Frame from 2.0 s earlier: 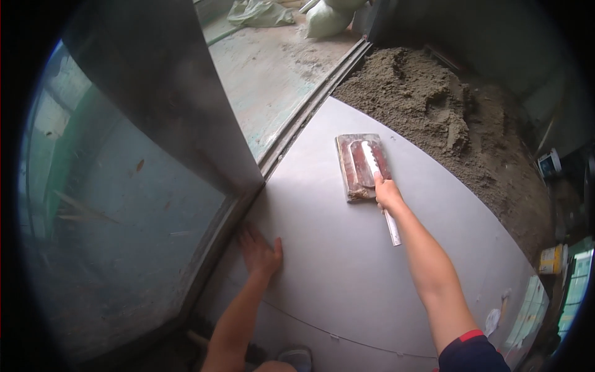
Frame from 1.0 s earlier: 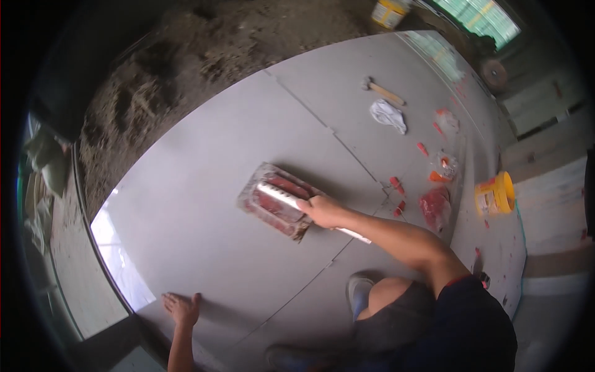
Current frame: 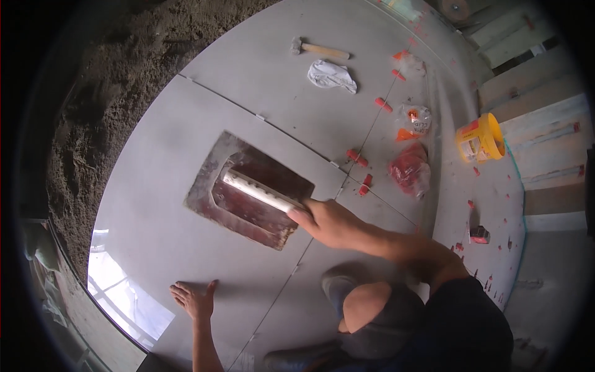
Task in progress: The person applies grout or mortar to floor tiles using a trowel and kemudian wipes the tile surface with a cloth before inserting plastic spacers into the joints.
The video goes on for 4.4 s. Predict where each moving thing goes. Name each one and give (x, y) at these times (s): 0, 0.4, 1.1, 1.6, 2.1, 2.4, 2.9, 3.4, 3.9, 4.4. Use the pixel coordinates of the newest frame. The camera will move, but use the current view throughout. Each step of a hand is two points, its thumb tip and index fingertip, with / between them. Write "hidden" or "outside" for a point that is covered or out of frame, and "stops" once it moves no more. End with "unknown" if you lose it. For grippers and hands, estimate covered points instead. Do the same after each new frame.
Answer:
red rubber tile-beating float with white handle: (251, 191) (262, 178) (275, 188) (187, 145) (150, 117) (189, 120) (156, 136) (164, 171) (214, 148) (250, 184)
left hand: (217, 283)/(176, 284) (217, 282)/(177, 283) (219, 282)/(180, 275) (225, 283)/(178, 261) (226, 282)/(180, 261) unknown
right hand: (295, 212)/(309, 218) (297, 196)/(310, 211) (296, 203)/(309, 215) (234, 164)/(258, 183) (181, 129)/(204, 145) (190, 121)/(211, 135) (162, 133)/(188, 150) (198, 175)/(226, 188) (270, 177)/(287, 188) (294, 208)/(310, 217)

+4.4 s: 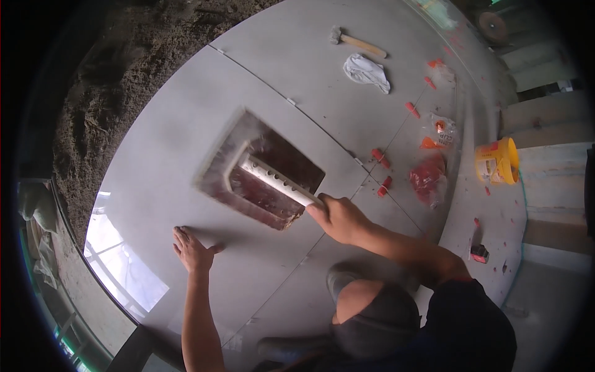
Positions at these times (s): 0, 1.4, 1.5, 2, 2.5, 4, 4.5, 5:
red rubber tile-beating float with white handle: (261, 170) (271, 199) (272, 196) (273, 182) (240, 144) (162, 116) (206, 142) (101, 158)
left hand: (220, 249)/(179, 228) (277, 284)/(232, 262) (276, 283)/(232, 260) (272, 273)/(225, 254) (235, 228)/(194, 211) (235, 225)/(199, 208) (214, 242)/(183, 229) (197, 287)/(165, 278)
right hand: (305, 200)/(318, 210) (299, 210)/(317, 213) (295, 207)/(314, 215) (307, 208)/(316, 214) (267, 158)/(286, 174) (172, 104)/(195, 125) (215, 146)/(236, 150) (136, 161)/(162, 168)

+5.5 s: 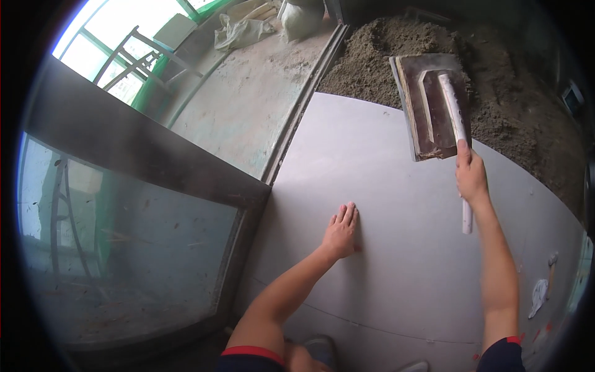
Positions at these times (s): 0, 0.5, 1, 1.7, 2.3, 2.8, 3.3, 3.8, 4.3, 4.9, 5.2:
red rubber tile-beating float with white handle: (434, 108) (417, 183) (411, 125) (391, 99) (363, 91) (354, 78) (359, 92) (370, 177) (371, 204) (354, 209) (328, 184)
left hand: (357, 249)/(353, 210) (348, 223)/(330, 198) (337, 209)/(314, 192) (311, 196)/(284, 193) (313, 195)/(284, 190) (313, 196)/(283, 191) (315, 194)/(285, 188) (324, 206)/(295, 199) (327, 232)/(299, 223) (354, 266)/(325, 254) (364, 279)/(329, 265)
right hand: (456, 147)/(456, 170) (437, 200)/(439, 220) (440, 159)/(441, 180) (420, 138)/(423, 158) (390, 114)/(396, 134) (377, 95)/(384, 115) (375, 107)/(385, 125) (390, 180)/(400, 198) (395, 207)/(406, 221) (376, 213)/(392, 223) (371, 203)/(385, 220)

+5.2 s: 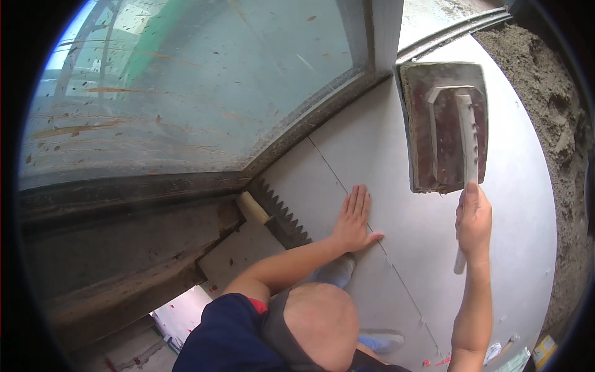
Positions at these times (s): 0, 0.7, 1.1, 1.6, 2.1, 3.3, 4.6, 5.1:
red rubber tile-beating float with white handle: (446, 128) (411, 161) (474, 155) (491, 131) (494, 115) (467, 237) (444, 240) (463, 251)
left hand: (383, 235)/(367, 195) (383, 234)/(368, 190) (402, 141)/(378, 110) (405, 129)/(382, 100) (402, 130)/(378, 98) (390, 196)/(381, 160) unknown
right hand: (469, 184)/(460, 208) (426, 180)/(427, 200) (488, 174)/(481, 197) (505, 145)/(496, 165) (509, 124)/(502, 144) (477, 272)/(470, 283) (457, 267)/(454, 279) (464, 275)/(454, 278)

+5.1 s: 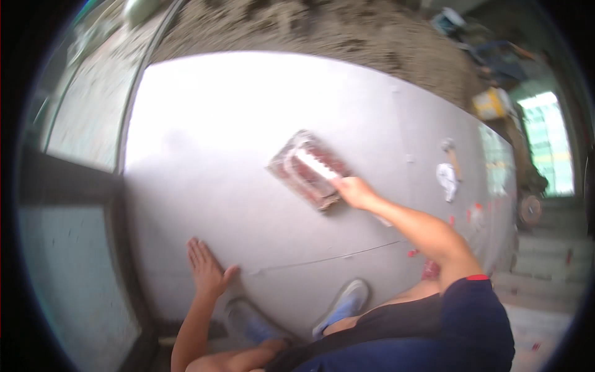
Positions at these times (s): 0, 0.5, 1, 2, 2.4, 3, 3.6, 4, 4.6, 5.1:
red rubber tile-beating float with white handle: (310, 170) (351, 192) (373, 181) (392, 185) (384, 110) (364, 112) (323, 81) (317, 89) (299, 70) (326, 78)
left hand: (238, 268)/(202, 244) (243, 270)/(230, 222) (304, 269)/(292, 228) (310, 231)/(295, 193) (289, 134)/(258, 135) (278, 132)/(254, 139) (286, 140)/(260, 143) (290, 136)/(265, 138) (287, 139)/(262, 140) (280, 141)/(255, 141)
right hand: (334, 180)/(338, 189) (367, 208)/(370, 218) (383, 206)/(373, 226) (401, 199)/(395, 220) (405, 154)/(399, 164) (376, 127)/(376, 143) (344, 88)/(348, 108) (337, 91)/(346, 105) (329, 75)/(336, 94) (358, 91)/(362, 112)

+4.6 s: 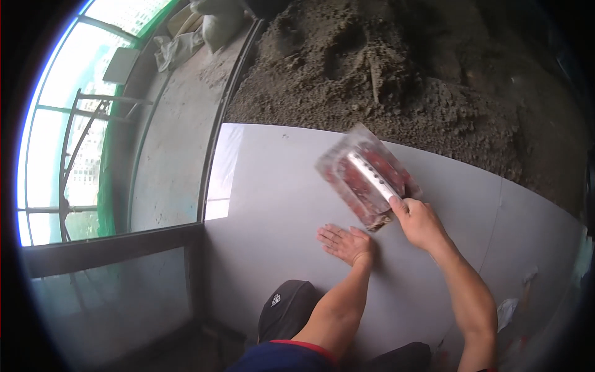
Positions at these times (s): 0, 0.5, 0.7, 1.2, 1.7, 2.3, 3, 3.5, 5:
red rubber tile-beating float with white handle: (368, 178) (399, 192) (442, 204) (455, 236) (446, 237) (439, 270) (420, 308) (420, 317) (428, 327)
left hand: (355, 227)/(328, 224) (347, 225)/(322, 223) (346, 225)/(322, 222) (345, 222)/(322, 218) (348, 220)/(325, 215) (346, 211)/(322, 205) (351, 203)/(321, 197) (356, 196)/(322, 187) (364, 235)/(344, 217)
right hand: (398, 198)/(405, 213) (426, 225)/(427, 241) (450, 254)/(450, 260) (458, 264)/(455, 268) (448, 266)/(443, 274) (430, 309)/(429, 309) (414, 335)/(407, 337) (409, 351)/(401, 352) (412, 361)/(413, 354)

